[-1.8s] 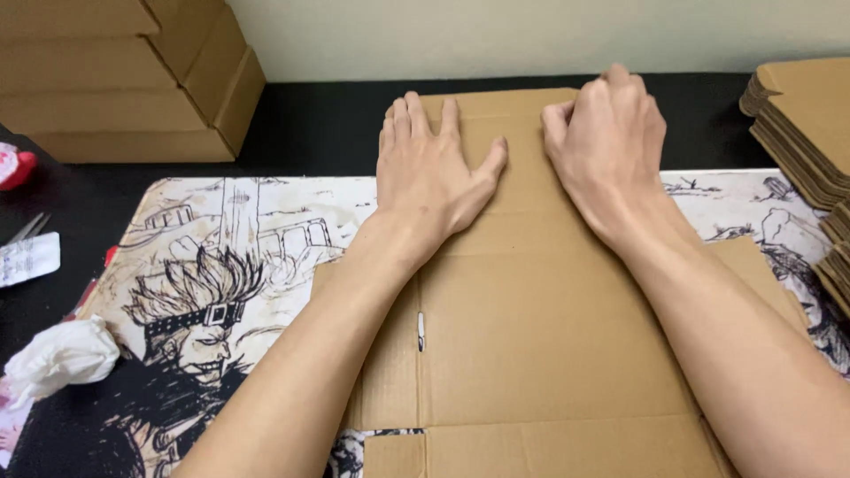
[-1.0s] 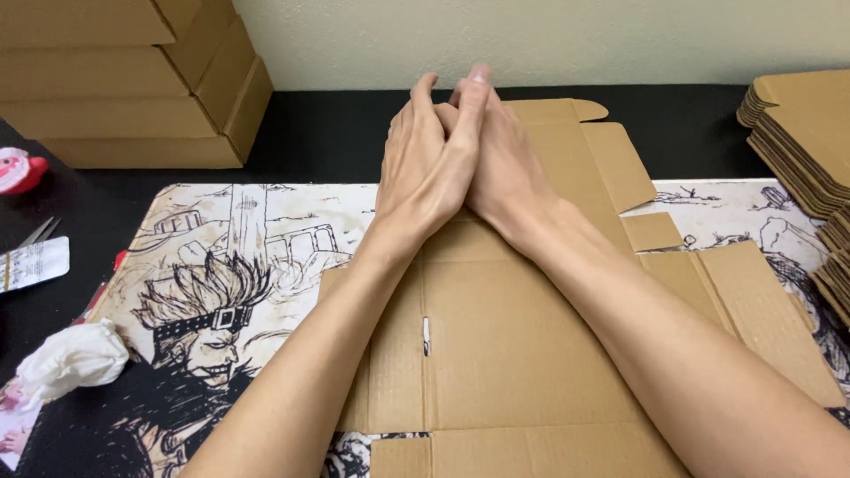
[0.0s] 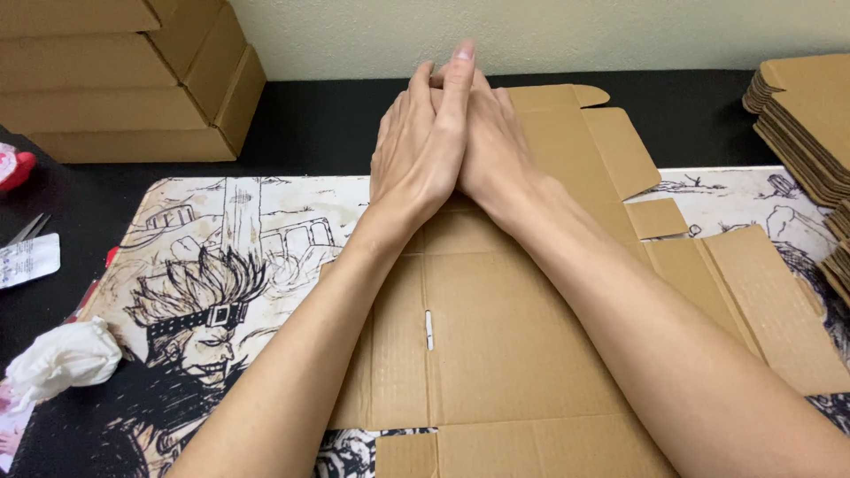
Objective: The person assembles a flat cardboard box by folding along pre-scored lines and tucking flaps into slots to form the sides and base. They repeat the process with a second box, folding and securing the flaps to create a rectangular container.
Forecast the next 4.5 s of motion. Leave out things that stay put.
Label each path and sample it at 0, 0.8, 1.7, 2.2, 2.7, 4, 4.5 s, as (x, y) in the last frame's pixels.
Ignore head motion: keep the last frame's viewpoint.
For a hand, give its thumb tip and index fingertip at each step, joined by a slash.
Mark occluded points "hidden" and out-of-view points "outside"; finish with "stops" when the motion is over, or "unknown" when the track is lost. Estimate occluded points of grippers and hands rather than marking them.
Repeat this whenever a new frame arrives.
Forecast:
left hand: (463, 55)/(429, 65) (461, 53)/(469, 87) (476, 68)/(463, 143) (496, 80)/(496, 114) (526, 109)/(472, 93) (544, 199)/(500, 120) (525, 196)/(484, 121)
right hand: (422, 100)/(402, 113) (434, 180)/(411, 129) (442, 203)/(433, 160) (450, 188)/(429, 144) (476, 207)/(446, 125) (531, 205)/(571, 115) (548, 159)/(565, 142)

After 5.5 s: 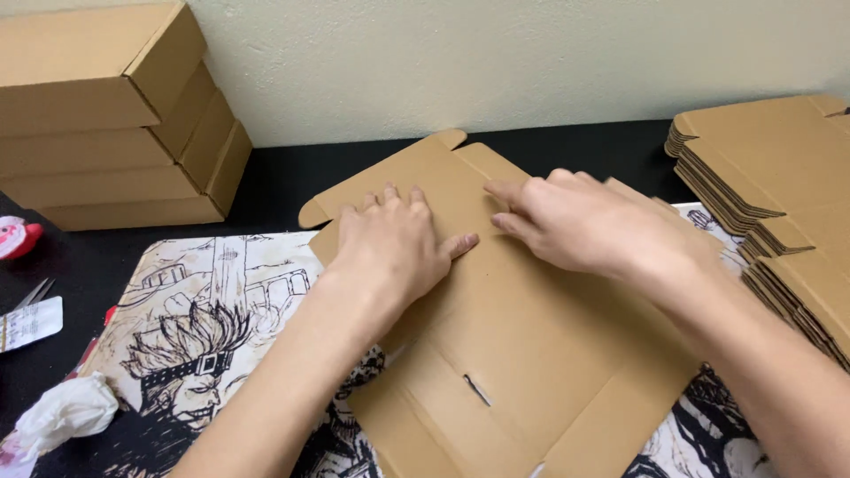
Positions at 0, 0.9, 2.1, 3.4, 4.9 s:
flat brown cardboard box blank: (494, 272) (472, 271) (448, 264) (427, 283) (407, 294)
left hand: (471, 237)/(413, 194) (461, 220)/(448, 217) (441, 212)/(442, 179) (453, 217)/(446, 181) (502, 221)/(491, 191)
right hand: (500, 212)/(504, 223) (463, 267)/(444, 195) (435, 342)/(437, 200) (474, 201)/(472, 169) (524, 244)/(516, 214)

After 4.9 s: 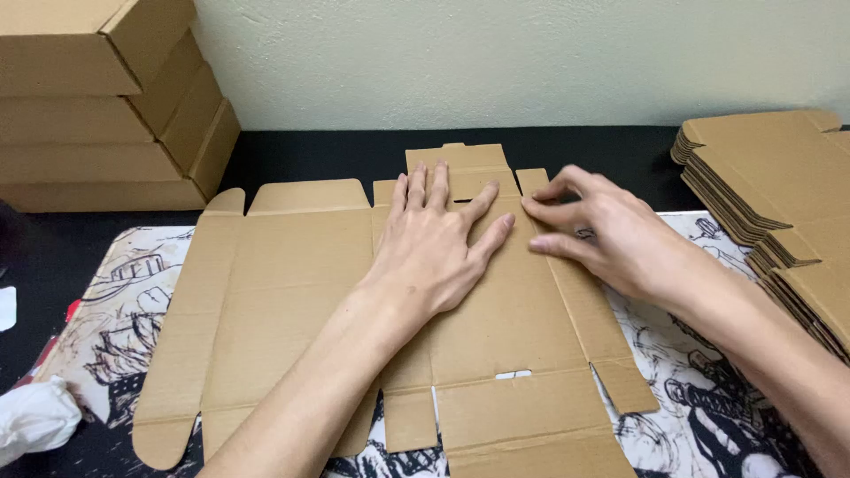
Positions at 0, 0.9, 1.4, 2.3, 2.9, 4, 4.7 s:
flat brown cardboard box blank: (405, 292) (407, 279) (421, 259) (419, 253) stops
left hand: (511, 219)/(496, 188) (501, 228)/(475, 194) (479, 331)/(473, 233) (504, 319)/(460, 216) (479, 331)/(463, 219) (480, 328)/(459, 219) (485, 328)/(466, 221)
right hand: (530, 245)/(521, 213) (579, 339)/(537, 226) (614, 312)/(553, 224) (553, 313)/(529, 210) (589, 306)/(539, 211) (491, 374)/(510, 230) (550, 375)/(487, 252)

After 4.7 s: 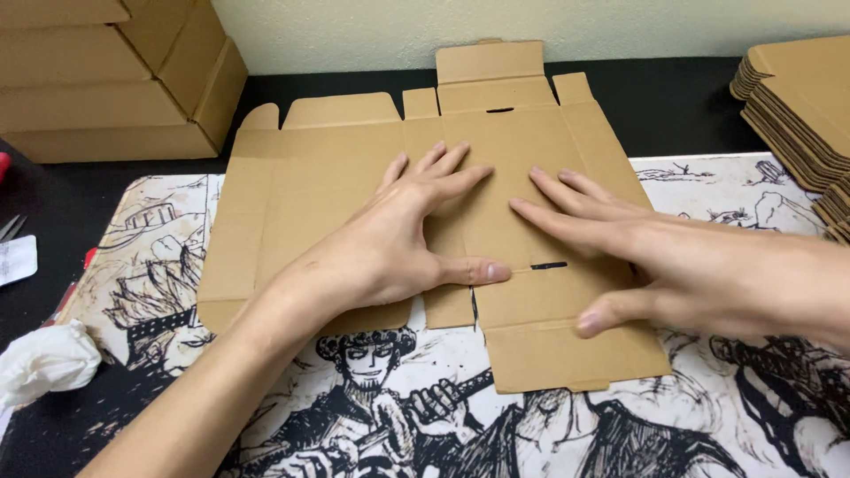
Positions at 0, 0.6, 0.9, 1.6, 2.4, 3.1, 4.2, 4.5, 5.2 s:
flat brown cardboard box blank: (441, 198) (438, 196) (440, 196) (480, 208) (512, 217) (507, 211) stops
left hand: (507, 281)/(488, 165) (506, 280)/(488, 163) (507, 278)/(487, 162) (606, 362)/(547, 171) (659, 378)/(589, 194) (550, 313)/(503, 140) (381, 330)/(376, 144) (300, 350)/(316, 147) (298, 346)/(319, 144)
right hand: (578, 332)/(511, 200) (564, 264)/(521, 177) (620, 250)/(558, 175) (531, 125)/(538, 116) (554, 110)/(568, 116) (555, 109)/(570, 122) (565, 108)/(586, 130) (565, 109)/(579, 127) (661, 109)/(642, 98)

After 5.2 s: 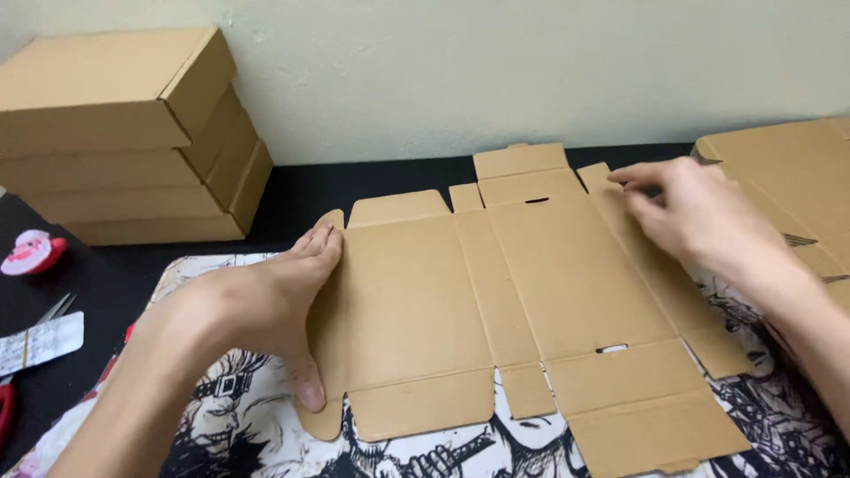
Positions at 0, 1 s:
flat brown cardboard box blank: (494, 284) (492, 86)
left hand: (307, 411)/(331, 224) (93, 40)/(127, 17)
right hand: (623, 194)/(608, 182) (794, 33)/(802, 74)

